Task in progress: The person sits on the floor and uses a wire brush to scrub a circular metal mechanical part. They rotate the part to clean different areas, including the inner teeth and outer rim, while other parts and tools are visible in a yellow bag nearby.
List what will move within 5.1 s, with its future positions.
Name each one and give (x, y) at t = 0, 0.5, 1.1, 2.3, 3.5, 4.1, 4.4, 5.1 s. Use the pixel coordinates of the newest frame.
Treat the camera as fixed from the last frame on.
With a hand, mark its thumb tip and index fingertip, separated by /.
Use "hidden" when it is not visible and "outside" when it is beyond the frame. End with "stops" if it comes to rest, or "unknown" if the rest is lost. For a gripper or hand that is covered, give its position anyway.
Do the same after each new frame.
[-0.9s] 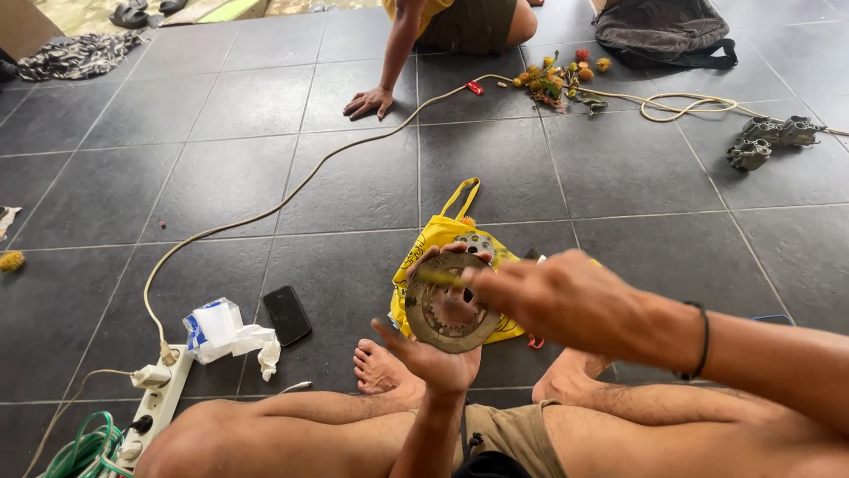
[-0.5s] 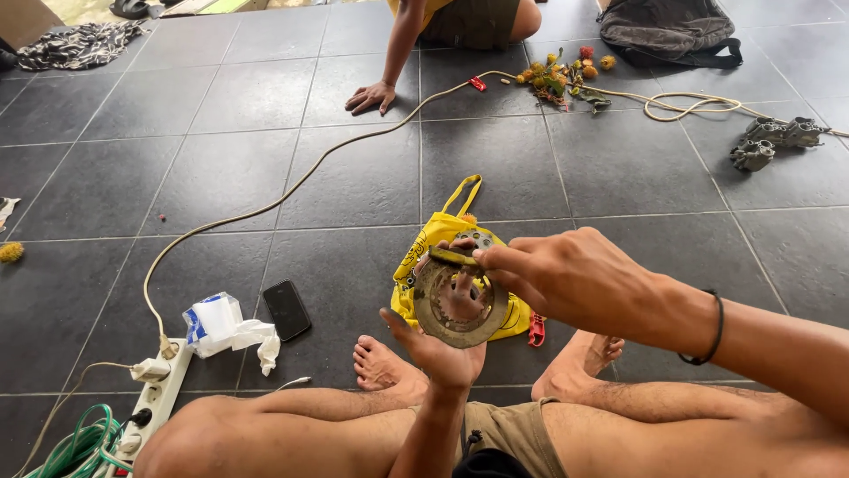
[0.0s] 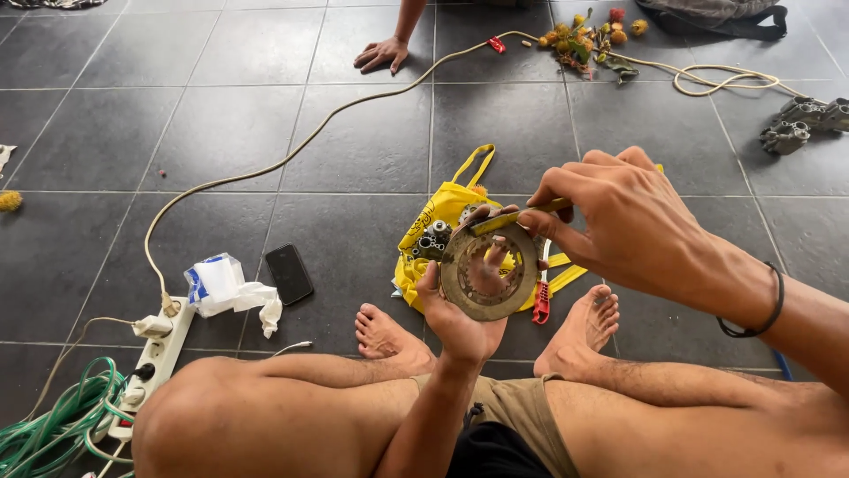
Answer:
toothed circular metal ring plate: (490, 270) (503, 276) (505, 278) (504, 279) (502, 283) stops
yellow-handled wire brush: (557, 204) (562, 222) (570, 214) (565, 213) (542, 237) (541, 236) (546, 234) (559, 220)
left hand: (432, 258)/(475, 213) (424, 269)/(510, 222) (441, 272)/(514, 227) (435, 283)/(509, 227) (426, 294)/(506, 235) (429, 301)/(503, 234) (433, 305)/(507, 238) (441, 299)/(503, 235)
right hand: (524, 221)/(543, 216) (515, 255)/(548, 232) (522, 256)/(559, 230) (513, 248)/(558, 223) (497, 287)/(541, 255) (500, 277)/(541, 248) (504, 275)/(544, 248) (513, 256)/(554, 230)

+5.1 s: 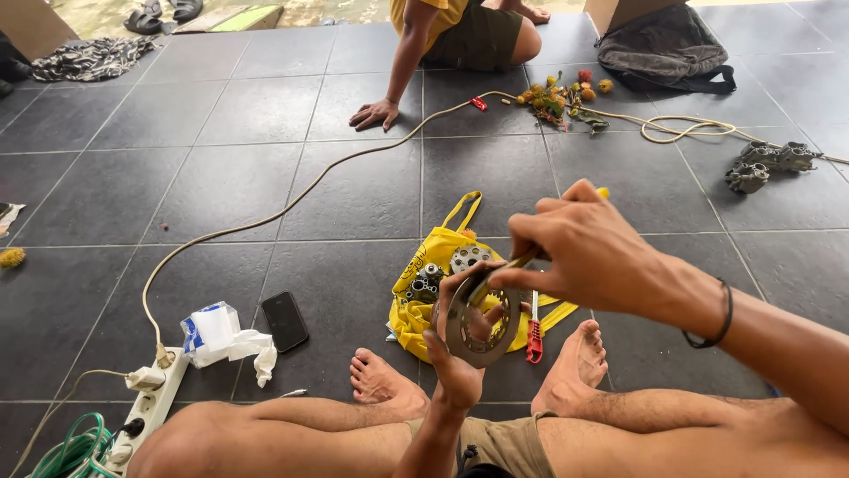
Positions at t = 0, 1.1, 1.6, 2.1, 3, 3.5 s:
yellow-handled wire brush: (531, 254) (525, 267) (519, 266) (516, 273) (521, 273) (526, 256)
left hand: (425, 328)/(481, 269) (421, 336)/(480, 273) (420, 334)/(481, 271) (423, 331)/(482, 270) (427, 335)/(487, 272) (418, 345)/(478, 275)
right hand: (492, 289)/(528, 263) (486, 303)/(520, 277) (482, 302)/(516, 276) (477, 316)/(511, 288) (483, 313)/(515, 286) (487, 289)/(525, 262)

